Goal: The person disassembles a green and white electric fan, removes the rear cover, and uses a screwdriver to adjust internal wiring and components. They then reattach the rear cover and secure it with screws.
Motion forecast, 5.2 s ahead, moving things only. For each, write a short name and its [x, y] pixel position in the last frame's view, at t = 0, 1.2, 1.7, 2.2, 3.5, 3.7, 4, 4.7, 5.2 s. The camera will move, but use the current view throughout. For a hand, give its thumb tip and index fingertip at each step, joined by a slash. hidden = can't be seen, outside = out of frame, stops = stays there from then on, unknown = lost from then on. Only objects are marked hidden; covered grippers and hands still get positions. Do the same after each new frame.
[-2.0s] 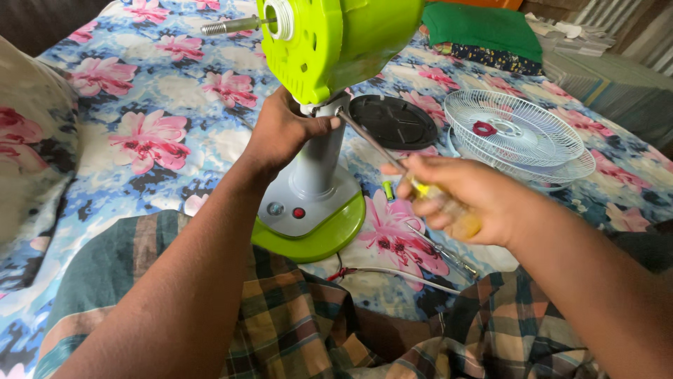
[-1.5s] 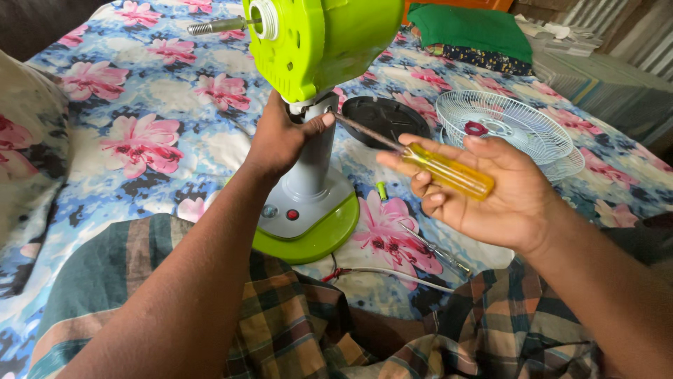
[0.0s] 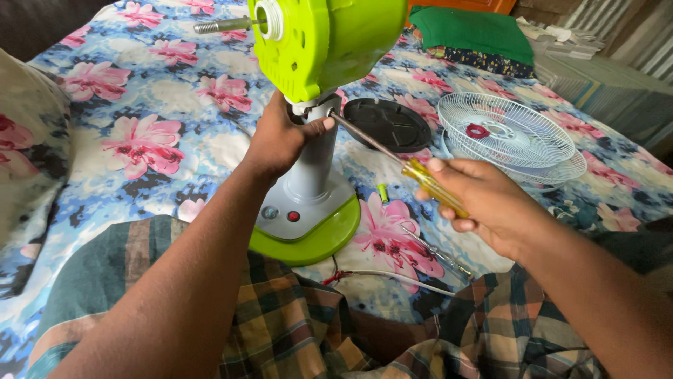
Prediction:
yellow-handled screwdriver: [414, 171] [413, 177] [415, 165] [417, 162] [409, 169] [405, 175] [399, 183] [401, 169] [404, 167]
right hand: [430, 169]/[421, 181] [421, 174]/[412, 186] [422, 180]/[426, 160] [424, 176]/[426, 155] [417, 176]/[412, 173] [416, 176]/[407, 181] [417, 180]/[408, 188] [409, 178]/[403, 171] [427, 167]/[411, 169]

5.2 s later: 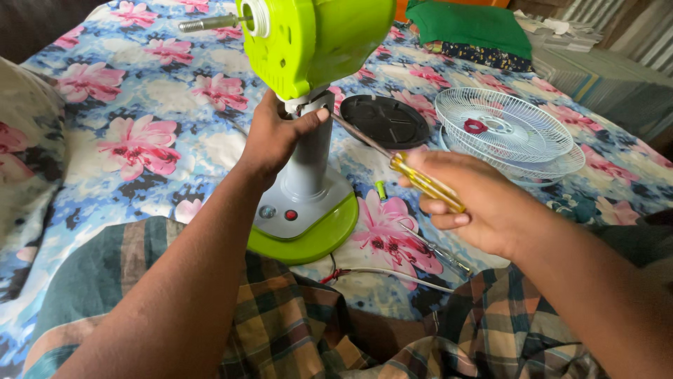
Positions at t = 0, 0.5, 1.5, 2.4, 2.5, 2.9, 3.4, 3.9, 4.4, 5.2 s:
green and white fan body: [311, 143] [312, 145] [313, 146] [321, 151] [323, 151] [321, 152] [330, 153] [327, 153] [332, 160] [331, 157]
yellow-handled screwdriver: [400, 163] [404, 170] [406, 181] [419, 188] [426, 192] [414, 197] [435, 204] [416, 201] [424, 203] [415, 210]
left hand: [324, 116]/[305, 86] [325, 122]/[314, 92] [330, 124]/[318, 93] [342, 133]/[333, 102] [343, 136]/[335, 104] [342, 137]/[334, 102] [354, 140]/[346, 102] stops
right hand: [422, 163]/[406, 165] [418, 171]/[411, 177] [405, 170]/[396, 170] [410, 173]/[403, 193] [405, 170]/[404, 193] [390, 165]/[393, 188] [398, 162]/[399, 169] [394, 161]/[389, 185] [387, 156]/[386, 181] [372, 140]/[371, 158]

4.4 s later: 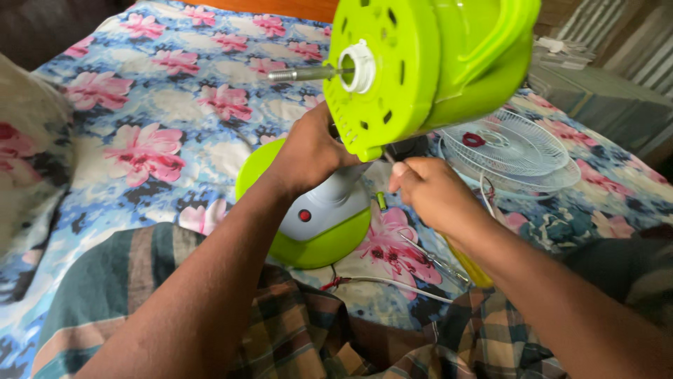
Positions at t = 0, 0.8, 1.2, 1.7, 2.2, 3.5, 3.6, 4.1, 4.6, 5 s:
green and white fan body: [345, 169] [345, 166] [341, 164] [340, 162] [334, 152] stops
yellow-handled screwdriver: [432, 216] [426, 223] [428, 220] [440, 234] [454, 237] [414, 188] [419, 181] [403, 192] [414, 187] [415, 190]
left hand: [368, 157]/[363, 114] [367, 154]/[360, 116] [363, 153]/[359, 117] [359, 142]/[352, 110] [347, 128]/[329, 103] [338, 133]/[329, 115] [338, 135]/[331, 115] [337, 131]/[325, 112] [338, 134]/[329, 112] [339, 136]/[330, 110]
right hand: [398, 169]/[396, 193] [384, 152]/[382, 169] [382, 147]/[379, 163] [404, 175]/[397, 179] [431, 211]/[417, 215] [413, 201]/[407, 177] [419, 189]/[397, 181] [392, 203]/[389, 181] [424, 176]/[408, 182] [413, 180]/[395, 180]

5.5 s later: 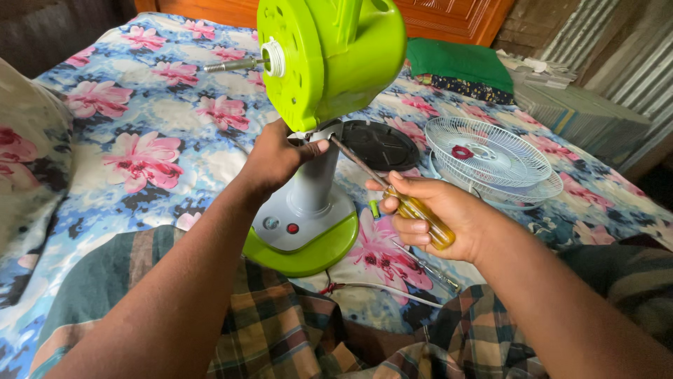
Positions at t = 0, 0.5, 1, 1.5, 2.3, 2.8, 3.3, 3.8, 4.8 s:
yellow-handled screwdriver: [394, 194] [458, 251] [439, 258] stops
left hand: [328, 148]/[319, 123] [328, 171]/[313, 133] [327, 118]/[296, 88] [323, 127]/[308, 101] [324, 121]/[300, 109] [325, 136]/[303, 116] [324, 142]/[305, 125] [331, 136]/[309, 129] [323, 196]/[302, 167]
right hand: [394, 175]/[372, 187] [443, 242]/[443, 234] [378, 5]/[376, 11] outside/[370, 2] [362, 1]/[376, 8] outside/[367, 8] outside/[345, 24] outside/[356, 23] [385, 133]/[389, 124]

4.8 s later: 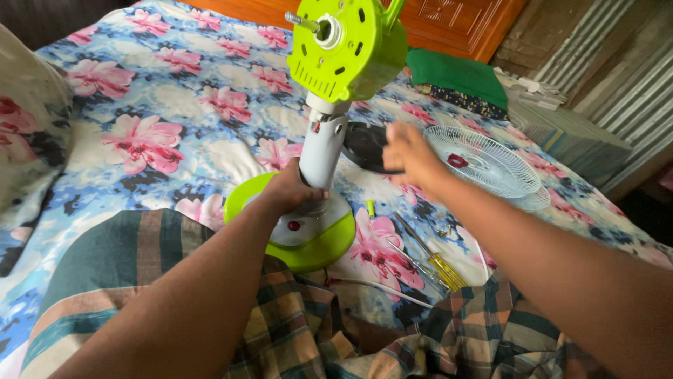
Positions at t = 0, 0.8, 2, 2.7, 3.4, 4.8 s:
green and white fan body: [321, 153] [306, 113] [294, 149] [284, 145] stops
red and black fan wires: hidden hidden [350, 199] [334, 187] [338, 189] [353, 195]
left hand: [328, 192]/[309, 163] [332, 138]/[327, 139] [300, 154]/[301, 157] [396, 193]/[393, 186] [396, 209]/[388, 203] [408, 231]/[405, 223]
right hand: [392, 136]/[396, 128] [396, 206]/[392, 206] [370, 224]/[365, 204] [380, 211]/[381, 198] [365, 218]/[364, 209] [387, 175]/[387, 172]

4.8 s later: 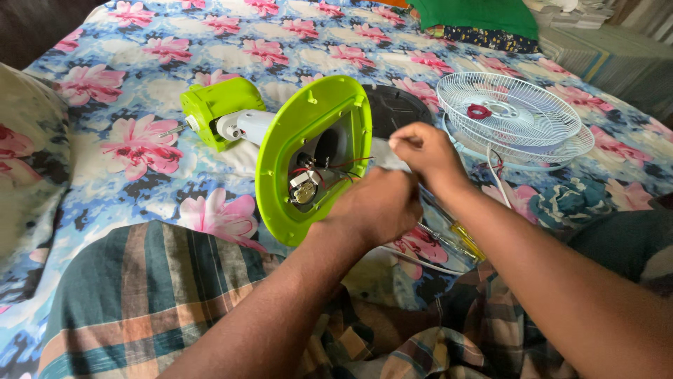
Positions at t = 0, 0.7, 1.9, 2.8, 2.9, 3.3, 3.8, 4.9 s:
red and black fan wires: [348, 174] [329, 167] [344, 174] [333, 172] [323, 170] [373, 154] [374, 147] [377, 153]
left hand: [412, 211]/[410, 200] [411, 300]/[401, 285] [405, 223]/[402, 214] [403, 171]/[401, 145] [393, 154]/[388, 120] [360, 166]/[365, 162] [379, 146]/[373, 142] [378, 155]/[376, 166]
right hand: [386, 145]/[387, 141] [342, 161]/[338, 163] [371, 178]/[369, 184] [390, 140]/[382, 143] [391, 143]/[388, 137] [387, 153]/[387, 148] [387, 155]/[386, 142] [391, 152]/[391, 141]

